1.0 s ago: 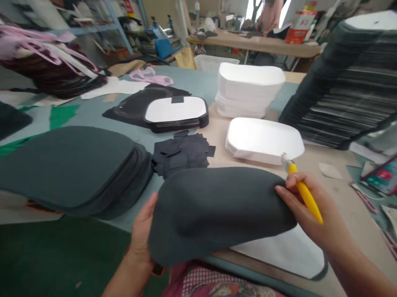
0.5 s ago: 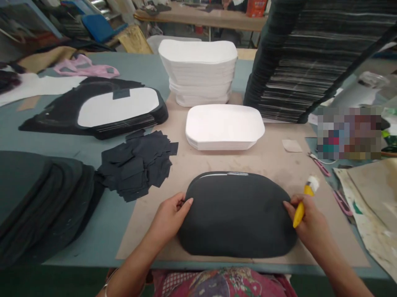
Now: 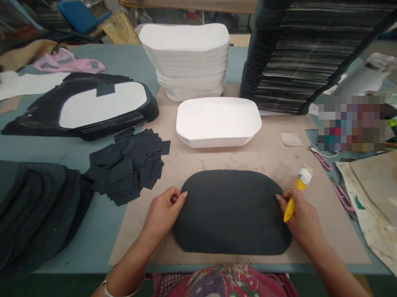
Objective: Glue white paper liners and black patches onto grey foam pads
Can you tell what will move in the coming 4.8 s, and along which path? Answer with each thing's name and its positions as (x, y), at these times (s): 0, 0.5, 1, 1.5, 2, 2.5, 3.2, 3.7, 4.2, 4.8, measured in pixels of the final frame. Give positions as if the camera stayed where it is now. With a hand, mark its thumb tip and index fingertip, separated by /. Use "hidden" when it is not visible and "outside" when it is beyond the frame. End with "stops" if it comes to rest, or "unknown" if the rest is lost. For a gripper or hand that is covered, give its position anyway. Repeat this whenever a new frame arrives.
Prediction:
yellow-handled glue brush: (297, 194) (312, 200) (315, 197) (187, 109) (185, 77) (216, 75) (238, 101) (267, 113) (271, 92) (285, 111)
grey foam pad: (232, 212) (229, 204) stops
left hand: (187, 193)/(180, 203) (177, 197)/(173, 188) (175, 189)/(175, 180) (229, 152)/(228, 139) (228, 152)/(228, 140) (230, 153)/(228, 140) (210, 96)/(214, 116) (219, 125)/(218, 126) (221, 140)/(219, 130) (221, 129)/(220, 125)
right hand: (277, 197)/(284, 200) (284, 203)/(293, 203) (298, 198)/(292, 181) (168, 110)/(185, 120) (171, 76)/(180, 82) (209, 85)/(211, 82) (226, 107)/(229, 113) (260, 117)/(257, 121) (265, 92)/(265, 96) (273, 110)/(272, 114)

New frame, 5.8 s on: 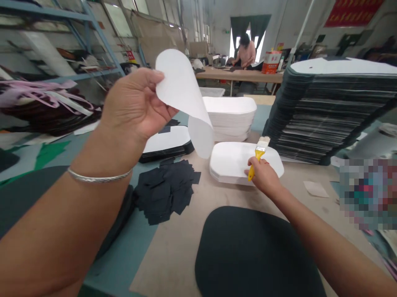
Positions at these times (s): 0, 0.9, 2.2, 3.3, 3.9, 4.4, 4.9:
yellow-handled glue brush: (257, 158) (361, 228) (332, 268) (347, 270) (323, 250) (339, 267) (348, 283)
white paper liner: (185, 97) (256, 216) (251, 260) (262, 257) (261, 261) (266, 267) (257, 261)
left hand: (170, 79)/(173, 56) (208, 198)/(201, 206) (210, 243)/(201, 251) (209, 245)/(203, 252) (259, 260)/(256, 229) (224, 241)/(225, 218) (199, 237)/(204, 231)
right hand: (246, 171)/(248, 167) (327, 231)/(336, 231) (317, 276)/(317, 277) (321, 281)/(329, 277) (295, 265)/(298, 261) (307, 276)/(319, 269) (317, 287)/(329, 284)

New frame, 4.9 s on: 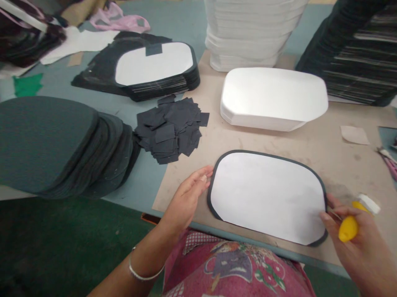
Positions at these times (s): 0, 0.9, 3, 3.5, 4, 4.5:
yellow-handled glue brush: (357, 217) (351, 219) hidden (293, 186) (333, 191) (296, 165)
small black patch: hidden hidden hidden (201, 135) (318, 172) (290, 152)
left hand: (207, 175)/(212, 170) (210, 183)/(211, 170) (158, 141)/(163, 141) (204, 155)/(209, 155) (266, 176)/(268, 189) (258, 162)/(255, 166)

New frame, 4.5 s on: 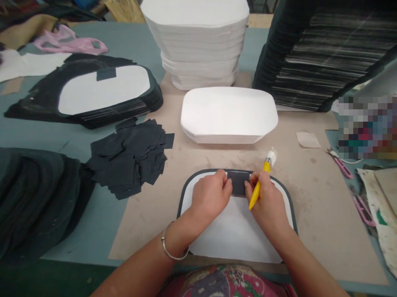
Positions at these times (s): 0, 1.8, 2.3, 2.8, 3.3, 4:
yellow-handled glue brush: (262, 181) (80, 263) outside (258, 231) (312, 213) (313, 213)
small black patch: (238, 183) (152, 273) (152, 273) hidden hidden hidden
grey foam pad: (12, 181) hidden outside (173, 249) (237, 220) (236, 215)
left hand: (228, 181)/(225, 186) outside outside/(76, 283) (111, 227)/(126, 210) (186, 205)/(178, 215) (188, 198)/(180, 207)
right hand: (248, 184)/(251, 182) (48, 292)/(67, 282) outside (240, 227)/(246, 234) (291, 213)/(298, 216) (291, 212)/(298, 212)

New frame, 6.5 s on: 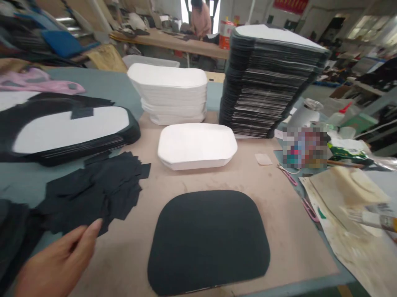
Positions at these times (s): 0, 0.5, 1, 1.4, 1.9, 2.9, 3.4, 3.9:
yellow-handled glue brush: (329, 204) (178, 137) (169, 116) (177, 109) (231, 113) (239, 119) (243, 123) (256, 147)

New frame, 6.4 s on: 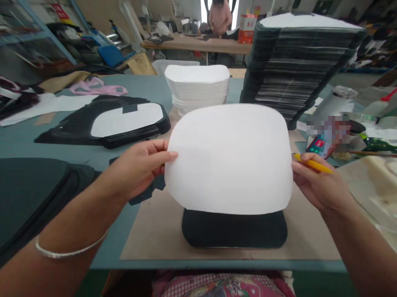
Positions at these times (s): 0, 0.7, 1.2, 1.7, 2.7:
yellow-handled glue brush: (311, 163) (302, 209) (299, 206) (295, 204) (300, 202)
white paper liner: (229, 159) (235, 211) (234, 209) (231, 210) (238, 208)
right hand: (291, 166)/(301, 162) (283, 213)/(290, 213) (280, 210)/(286, 210) (279, 208)/(283, 209) (282, 212)/(289, 208)

